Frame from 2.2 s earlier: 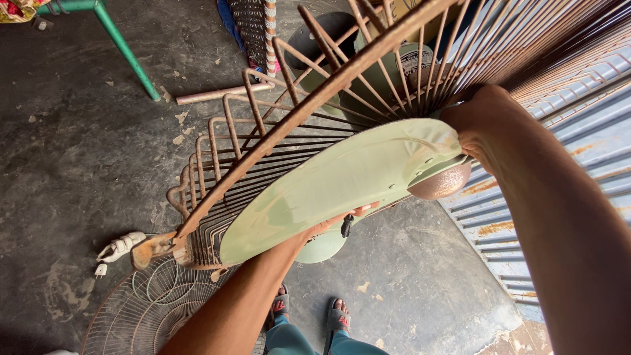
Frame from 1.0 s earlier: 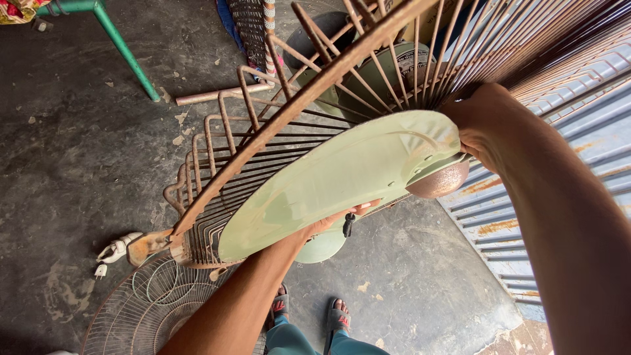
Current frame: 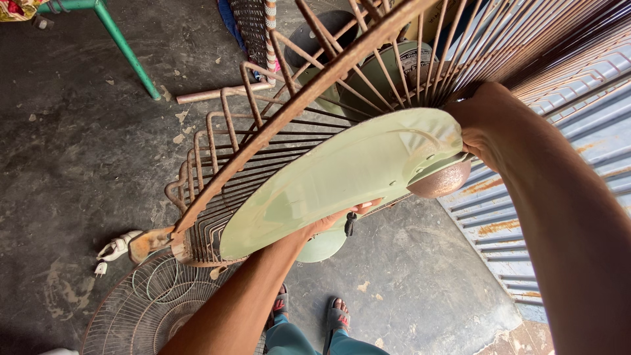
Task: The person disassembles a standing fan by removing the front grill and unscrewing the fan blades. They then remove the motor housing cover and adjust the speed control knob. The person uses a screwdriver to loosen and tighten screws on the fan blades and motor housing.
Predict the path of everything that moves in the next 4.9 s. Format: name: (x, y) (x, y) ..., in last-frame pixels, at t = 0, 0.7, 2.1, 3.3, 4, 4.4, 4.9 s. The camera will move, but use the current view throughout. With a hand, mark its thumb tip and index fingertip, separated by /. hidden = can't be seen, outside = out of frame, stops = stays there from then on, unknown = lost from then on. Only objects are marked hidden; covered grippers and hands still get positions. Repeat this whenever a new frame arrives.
black-handled screwdriver: (351, 219) (351, 220) (353, 220) (352, 222) (355, 224) (359, 240) (355, 251)
pale green fan blade assembly: (424, 173) (424, 173) (425, 173) (424, 175) (427, 177) (422, 189) (426, 186)
left hand: (367, 170)/(376, 167) (369, 178)/(375, 169) (377, 186)/(380, 174) (359, 167)/(362, 176) (371, 172)/(365, 182) (365, 177)/(361, 199) (334, 185)/(351, 207)

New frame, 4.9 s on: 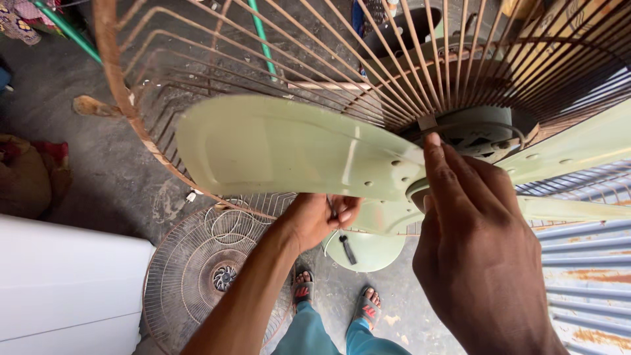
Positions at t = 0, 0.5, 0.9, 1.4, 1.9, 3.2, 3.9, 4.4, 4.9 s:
black-handled screwdriver: (342, 237) (264, 298) (295, 240) (340, 177) (370, 201) (404, 242) (418, 225) (436, 214) (443, 221)
pale green fan blade assembly: (419, 187) (489, 188) (476, 199) (452, 200) (452, 200) (457, 205) (440, 211) (427, 209) (429, 209)
left hand: (343, 169)/(353, 195) (327, 289)/(337, 289) (325, 208)/(370, 245) (350, 101)/(390, 102) (378, 115)/(399, 132) (296, 176)/(296, 157) (304, 141)/(319, 120) stops
right hand: (433, 199)/(435, 140) (416, 204)/(423, 145) (393, 225)/(414, 157) (377, 256)/(362, 228) (373, 269)/(374, 240) (398, 262)/(410, 248) (412, 243)/(422, 238) (450, 233)/(450, 233) (464, 245)/(452, 245)

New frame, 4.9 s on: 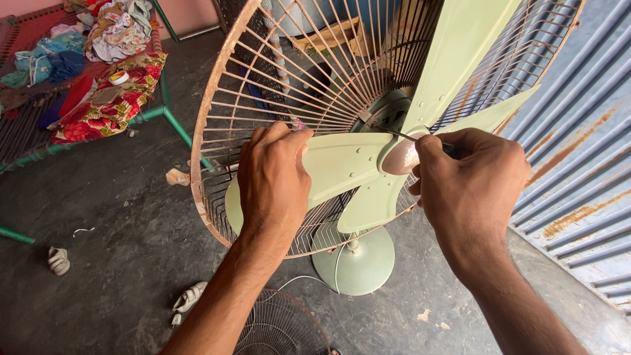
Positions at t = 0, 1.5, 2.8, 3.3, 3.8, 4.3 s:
black-handled screwdriver: (414, 139) (426, 147) (424, 154) (424, 155) (414, 144) (415, 145)
right hand: (432, 142)/(426, 151) (430, 153)/(457, 154) (421, 158)/(440, 165) (421, 143)/(419, 168) (423, 143)/(420, 150) (433, 155)/(431, 150)

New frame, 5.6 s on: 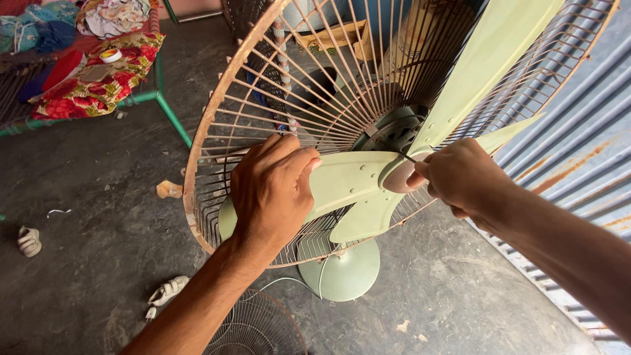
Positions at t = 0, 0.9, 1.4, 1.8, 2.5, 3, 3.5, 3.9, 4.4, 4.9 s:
black-handled screwdriver: (416, 163) (410, 156) (416, 161) (416, 171) (591, 206) (528, 109) (485, 42) (399, 11) (308, 24) (285, 80)
pale green fan blade assembly: (402, 173) (403, 175) (402, 173) (401, 169) (354, 166) outside stops
green motor housing cover: hidden hidden hidden hidden hidden (358, 114) (358, 114) (358, 114) (358, 114) (323, 76)
left hand: (313, 161)/(311, 161) (316, 161)/(315, 162) (315, 160)/(311, 162) (315, 160)/(312, 149) (495, 159)/(520, 133) (630, 96)/outside outside outside outside/(384, 15) (344, 43)/(370, 81)
right hand: (418, 160)/(410, 182) (432, 163)/(430, 181) (424, 155)/(401, 165) (420, 162)/(395, 178) (594, 210)/(572, 219) (607, 108)/(587, 120) (485, 46)/(480, 55) (401, 18)/(393, 26) (318, 33)/(313, 42) (290, 82)/(294, 90)

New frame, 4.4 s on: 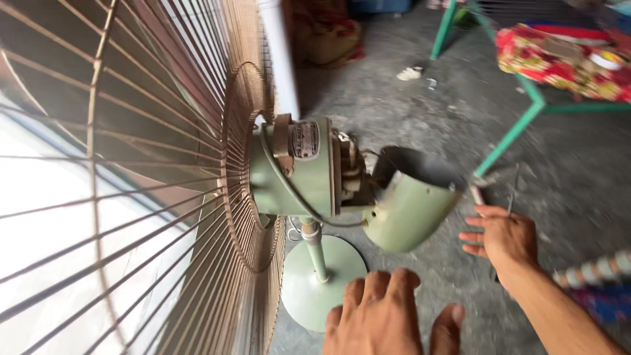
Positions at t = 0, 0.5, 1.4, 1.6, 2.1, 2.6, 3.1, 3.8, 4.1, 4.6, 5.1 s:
black-handled screwdriver: (510, 209) (421, 152) (371, 114) (373, 111) (353, 94) (330, 90) (318, 89) (323, 89) (316, 94) (321, 93) (324, 101)
green motor housing cover: (412, 202) (391, 176) (346, 146) (348, 145) (340, 139) (328, 138) (320, 138) (312, 139) (309, 140) (310, 143) (307, 145)
left hand: (454, 321)/(408, 285) (422, 227)/(330, 218) (358, 167)/(318, 192) (353, 165)/(322, 192) (332, 150)/(347, 190) (319, 150)/(342, 184) (308, 156)/(345, 186) (319, 147)/(303, 186) (311, 154)/(306, 188) (315, 150)/(307, 191) (302, 157)/(294, 194)
right hand: (486, 222)/(472, 211) (414, 155)/(404, 162) (358, 113)/(344, 122) (357, 110)/(349, 126) (342, 92)/(340, 113) (318, 92)/(336, 111) (308, 92)/(334, 108) (305, 89)/(315, 110) (302, 95)/(311, 116) (305, 90)/(305, 110) (308, 99)/(314, 123)

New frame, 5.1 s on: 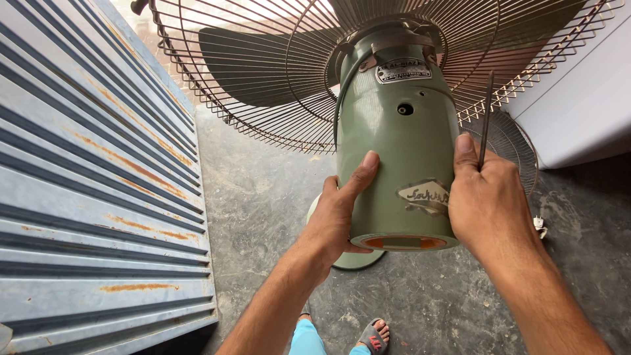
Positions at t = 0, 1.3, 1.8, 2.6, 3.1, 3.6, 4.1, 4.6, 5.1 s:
black-handled screwdriver: (481, 163) (483, 173) (489, 174) (481, 165) (543, 228) (452, 232) (436, 245) (456, 264) (490, 268)
green motor housing cover: (400, 168) (402, 176) (404, 169) (398, 171) (404, 163) (414, 152) (390, 164) (397, 168) (384, 180)
left hand: (365, 163)/(348, 183) (369, 145)/(332, 151) (369, 135)/(344, 140) (367, 136)/(318, 127) (375, 131)/(326, 121) (384, 120)/(341, 122) (360, 129)/(343, 140) (358, 131)/(331, 136) (305, 163)/(320, 172)
right hand: (464, 139)/(446, 166) (471, 144)/(451, 160) (476, 147)/(463, 126) (466, 140)/(448, 126) (521, 211)/(486, 212) (447, 215)/(418, 203) (431, 233)/(404, 220) (445, 250)/(415, 233) (489, 249)/(448, 243)

